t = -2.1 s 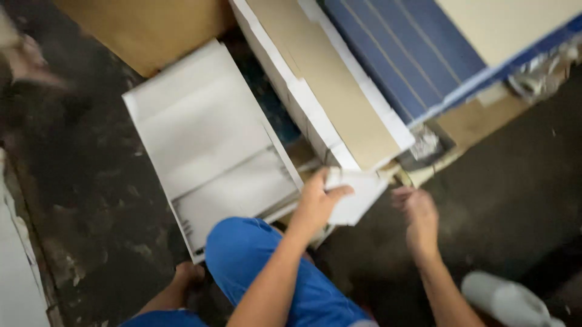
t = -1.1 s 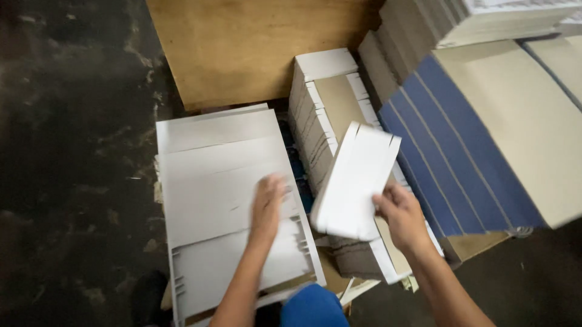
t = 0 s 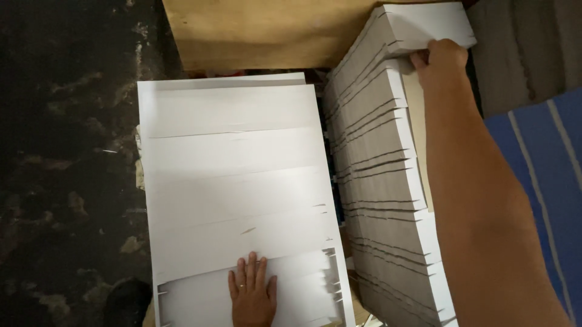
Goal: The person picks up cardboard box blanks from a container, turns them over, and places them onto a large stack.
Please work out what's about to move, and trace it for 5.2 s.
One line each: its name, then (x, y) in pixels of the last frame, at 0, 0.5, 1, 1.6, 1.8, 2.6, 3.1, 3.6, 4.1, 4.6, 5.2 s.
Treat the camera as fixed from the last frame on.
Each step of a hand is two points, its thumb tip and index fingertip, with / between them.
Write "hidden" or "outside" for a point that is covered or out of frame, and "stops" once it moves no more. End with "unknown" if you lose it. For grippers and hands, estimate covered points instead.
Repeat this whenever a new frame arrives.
bundle of white slotted box blanks: (289, 232) (289, 232) (289, 232) (289, 232) (289, 232) (290, 227) (293, 229) (296, 225) (302, 232) (291, 233) (297, 265)
left hand: (274, 279)/(262, 258) (278, 280)/(265, 260) (281, 272)/(268, 252) (279, 272)/(259, 252) (290, 265)/(279, 256) (284, 232)/(297, 223) (283, 234)/(294, 226) (284, 232)/(294, 225) (282, 251)/(267, 238) (239, 226)/(231, 205) (204, 271)/(201, 242)
right hand: (423, 50)/(428, 52) (406, 38)/(428, 38) (409, 64)/(417, 60) (335, 196)/(334, 207) (335, 195)/(336, 215) (328, 192)/(324, 212) (331, 194)/(325, 214) (333, 192)/(328, 210) (326, 204)/(328, 208) (312, 215)/(324, 220) (335, 226)/(332, 226)

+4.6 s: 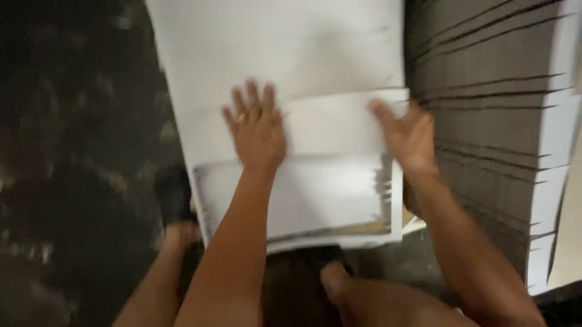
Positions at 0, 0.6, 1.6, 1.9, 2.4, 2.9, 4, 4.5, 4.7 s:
bundle of white slotted box blanks: (344, 124) (345, 164) (274, 240) outside outside outside outside outside outside
left hand: (279, 114)/(270, 90) (239, 157)/(236, 127) (256, 234)/(248, 208) outside/(223, 310) outside outside outside outside outside
right hand: (371, 109)/(384, 118) (396, 127)/(391, 129) (289, 223)/(286, 191) outside outside outside unknown

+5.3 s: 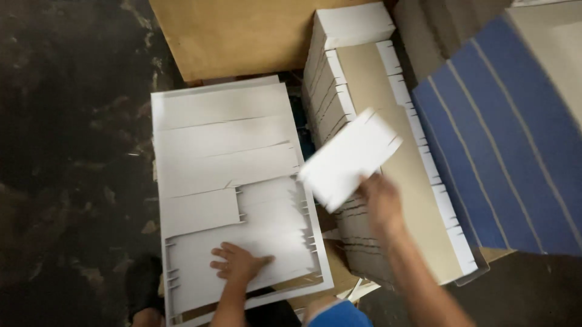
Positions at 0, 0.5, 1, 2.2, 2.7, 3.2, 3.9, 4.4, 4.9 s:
bundle of white slotted box blanks: (350, 159) (378, 27) (373, 25) (371, 31) hidden hidden hidden hidden hidden
bundle of white slotted box blanks: (202, 213) (202, 213) (202, 213) (202, 213) (202, 213) (202, 213) (210, 196) (214, 192) (211, 187)
left hand: (271, 256)/(220, 244) (284, 261)/(227, 254) (282, 263)/(227, 258) (287, 266)/(231, 262) (288, 263)/(231, 260) (285, 253)/(229, 245) (194, 222)/(183, 226) (176, 193)/(179, 198) (166, 187)/(187, 201)
right hand: (365, 175)/(358, 170) (373, 48)/(369, 52) (375, 30)/(370, 32) (332, 41)/(351, 26) (327, 48)/(335, 43) (328, 118)/(330, 113) (236, 194)/(249, 194) (235, 187)/(240, 191) (232, 181)/(237, 182)

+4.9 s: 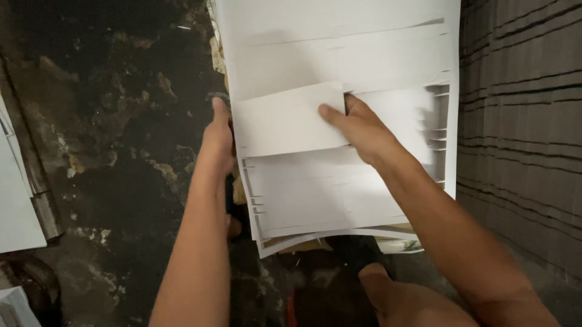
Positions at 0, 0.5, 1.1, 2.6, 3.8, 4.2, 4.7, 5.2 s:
bundle of white slotted box blanks: (291, 119) (267, 123) (344, 126) outside outside outside outside outside
left hand: (217, 99)/(245, 117) (225, 100)/(237, 115) (217, 110)/(238, 135) (223, 279)/(217, 230) (221, 305)/(221, 258) (239, 294)/(232, 260) outside outside
right hand: (320, 106)/(321, 101) (268, 128)/(293, 111) (385, 101)/(389, 102) outside/(204, 294) (352, 239)/(372, 284) outside outside outside

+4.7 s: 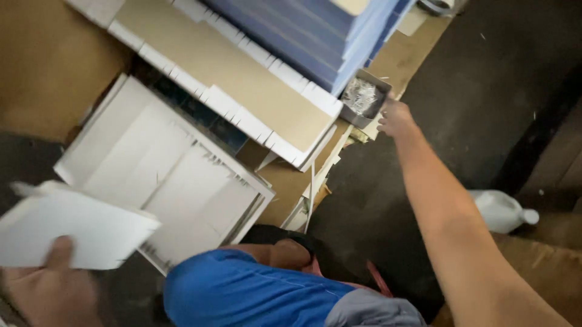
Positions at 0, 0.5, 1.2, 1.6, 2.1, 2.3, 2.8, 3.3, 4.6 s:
bundle of white slotted box blanks: (75, 229) (296, 193) (308, 206) (301, 204) (303, 205) (302, 205) (288, 203) (294, 193) (292, 194)
left hand: (76, 239)/(58, 223) (290, 189)/(284, 170) (305, 204)/(295, 187) (300, 207)/(290, 187) (296, 210)/(290, 189) (295, 211)/(289, 188) (285, 205)/(279, 186) (286, 198)/(276, 181) (292, 197)/(279, 180)
right hand: (387, 93)/(378, 107) (349, 132)/(315, 146) (322, 162)/(318, 169) (323, 173)/(319, 176) (318, 166)/(315, 175) (318, 159)/(314, 171) (359, 125)/(353, 128) (383, 98)/(371, 100) (289, 163)/(289, 162)

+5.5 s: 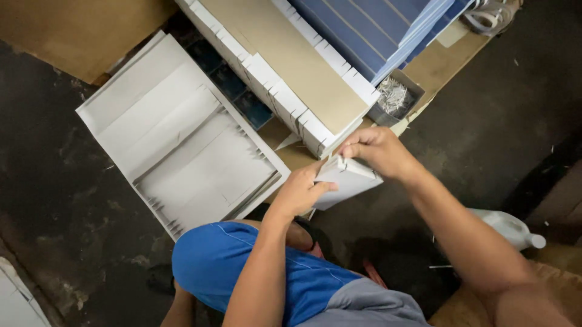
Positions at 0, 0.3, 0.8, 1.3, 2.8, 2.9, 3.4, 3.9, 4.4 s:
bundle of white slotted box blanks: (346, 181) (361, 189) (359, 175) (330, 147) (205, 164) (206, 160) outside outside outside
left hand: (337, 187)/(332, 160) (346, 192)/(342, 176) (351, 180)/(339, 167) (322, 154)/(312, 139) (199, 174)/(195, 165) (201, 172)/(196, 163) (231, 178)/(191, 174) stops
right hand: (344, 152)/(342, 152) (371, 124)/(370, 131) (408, 127)/(405, 130) (454, 95)/(452, 97) (214, 157)/(205, 148) (214, 156)/(211, 150) outside outside outside

